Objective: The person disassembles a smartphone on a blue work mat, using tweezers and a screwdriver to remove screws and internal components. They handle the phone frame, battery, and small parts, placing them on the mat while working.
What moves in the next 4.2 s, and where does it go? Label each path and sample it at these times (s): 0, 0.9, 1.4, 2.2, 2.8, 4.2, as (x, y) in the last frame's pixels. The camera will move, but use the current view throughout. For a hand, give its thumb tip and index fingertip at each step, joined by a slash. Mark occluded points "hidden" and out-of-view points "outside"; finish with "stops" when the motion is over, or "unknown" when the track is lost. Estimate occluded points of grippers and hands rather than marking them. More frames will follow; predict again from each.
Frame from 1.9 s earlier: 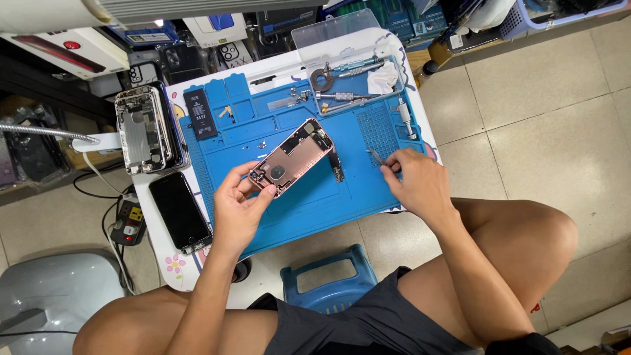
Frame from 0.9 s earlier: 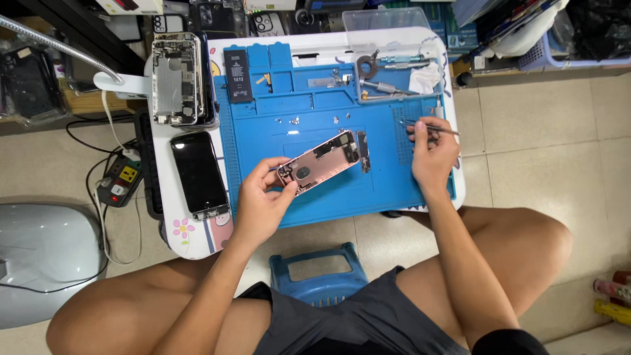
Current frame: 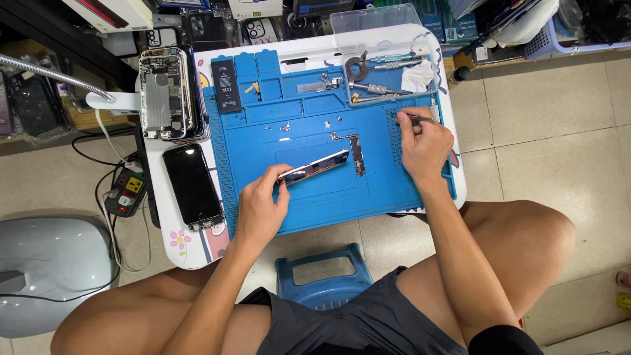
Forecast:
left hand: (280, 184)/(292, 170) (281, 185)/(295, 174) (282, 186)/(296, 174) (285, 189)/(295, 175) (286, 186)/(294, 174) (299, 184)/(295, 177)

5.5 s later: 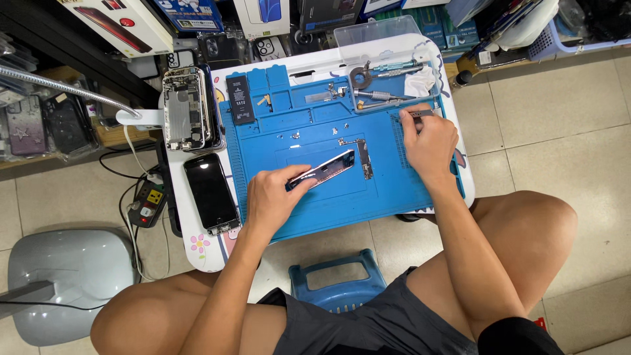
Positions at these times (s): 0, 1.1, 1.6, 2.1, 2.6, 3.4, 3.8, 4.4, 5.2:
curved metal tweezers: (419, 116) (351, 206) (338, 201) (331, 198) (330, 198) (329, 197) (330, 197) (328, 196) (393, 182)
left hand: (310, 179)/(308, 167) (291, 198)/(307, 166) stops
right hand: (406, 111)/(405, 117) (333, 202)/(330, 200) (316, 199)/(314, 198) (308, 196)/(306, 196) (307, 196)/(305, 196) (309, 196)/(307, 196) (310, 197)/(307, 195) (311, 196)/(308, 195) (368, 178)/(371, 176)

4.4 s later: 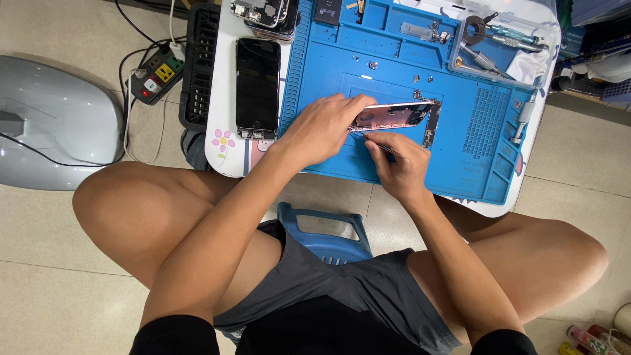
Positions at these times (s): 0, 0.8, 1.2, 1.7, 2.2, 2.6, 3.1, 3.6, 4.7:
rose gold phone housing: (390, 116) (391, 116) (389, 117) (388, 118) (389, 118) (367, 121) (361, 120) (358, 119) (354, 122)
curved metal tweezers: (383, 148) (466, 161) (480, 164) stops
silver precision screwdriver: (525, 114) (525, 114) (525, 114) (527, 113) (506, 135) (383, 115) (377, 118) (374, 116) hidden
left hand: (339, 132)/(368, 107) (340, 132)/(370, 108) (344, 130)/(374, 109) (344, 131)/(365, 112) (348, 129)/(365, 110) (346, 129)/(364, 114) (347, 130)/(364, 114) (346, 131)/(363, 113) (342, 128)/(351, 124)
right hand: (370, 140)/(367, 137) (449, 146)/(451, 145) (480, 164)/(480, 153) (515, 131)/(524, 135) (533, 120)/(527, 122) (378, 111)/(377, 110) (372, 113)/(371, 113) (371, 112)/(370, 113) (360, 105)/(360, 108)

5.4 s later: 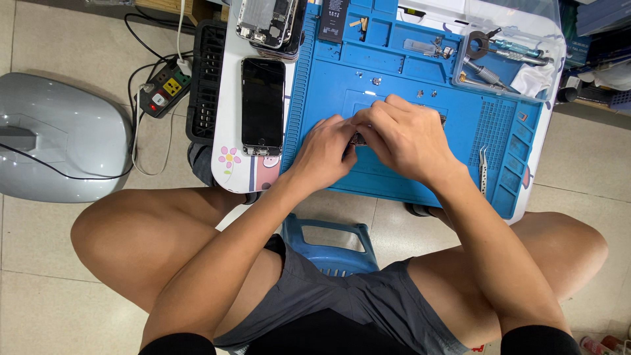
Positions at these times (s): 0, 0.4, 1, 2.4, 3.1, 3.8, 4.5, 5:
rose gold phone housing: (360, 139) (358, 138) (357, 137) (395, 134) (423, 129) (418, 161) (400, 186) (398, 195)
silver precision screwdriver: hidden hidden hidden (550, 133) (545, 142) (523, 154) (537, 149) (537, 149)
left hand: (349, 145)/(351, 146) (349, 144)/(351, 145) (350, 143)/(351, 144) (357, 143)/(369, 129) (388, 131)/(394, 115) (398, 122)/(410, 128) (410, 149)/(418, 142) (419, 167)/(421, 157)
right hand: (362, 120)/(360, 122) (360, 123)/(359, 120) (360, 119)/(357, 120) (545, 145)/(551, 146) (528, 153)/(540, 152) (517, 165)/(528, 160) (500, 146)/(496, 146) (421, 175)/(423, 169)

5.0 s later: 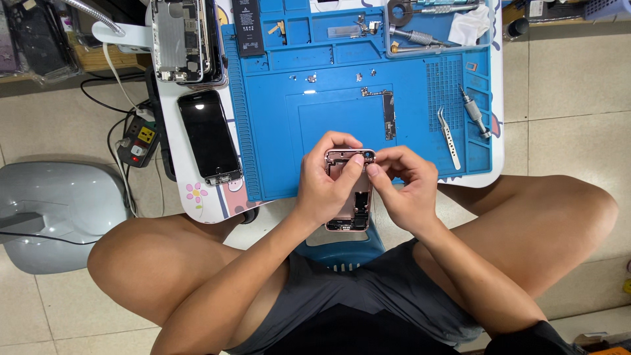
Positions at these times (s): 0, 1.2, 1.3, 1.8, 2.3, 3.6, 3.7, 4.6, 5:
rose gold phone housing: (350, 191) (348, 194) (349, 194) (355, 200) (359, 184) (378, 193) (378, 192) (381, 166) (379, 164)
left hand: (360, 159)/(359, 149) (353, 167)/(352, 158) (358, 173)/(357, 162) (359, 173)/(358, 167) (368, 168)/(364, 145) (357, 166)/(373, 145) (358, 169)/(373, 146) (364, 152)/(355, 139) (363, 154)/(353, 146)
right hand: (369, 165)/(369, 159) (361, 170)/(369, 167) (364, 173)/(375, 171) (369, 176)/(378, 175) (381, 154)/(379, 152) (393, 144)/(389, 148) (393, 144)/(389, 146) (403, 138)/(403, 134) (401, 138)/(400, 136)

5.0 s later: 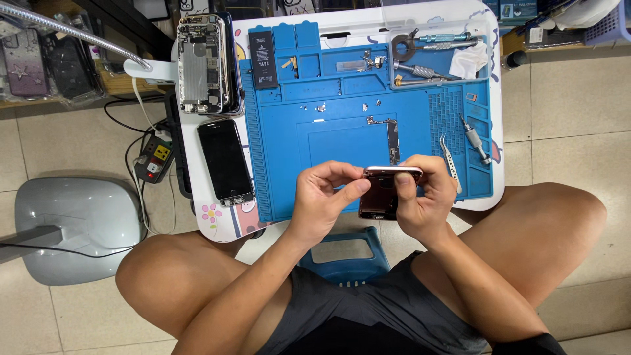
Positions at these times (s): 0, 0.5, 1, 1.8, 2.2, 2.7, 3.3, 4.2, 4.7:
rose gold phone housing: (385, 193) (374, 192) (376, 192) (408, 219) (394, 213) (382, 200) (368, 206) (363, 198) (359, 190)
left hand: (369, 184)/(360, 176) (357, 182)/(350, 178) (360, 182)/(350, 178) (394, 196)/(396, 192) (379, 192)/(381, 187) (361, 179)/(362, 173) (368, 174)/(372, 166) (363, 162)/(364, 155) (360, 158)/(358, 151)
right hand: (405, 170)/(404, 167) (391, 175)/(393, 170) (391, 173)/(391, 170) (412, 173)/(403, 174) (400, 169)/(393, 170) (394, 166)/(391, 164) (379, 176)/(373, 170) (391, 179)/(374, 156) (378, 174)/(376, 168)

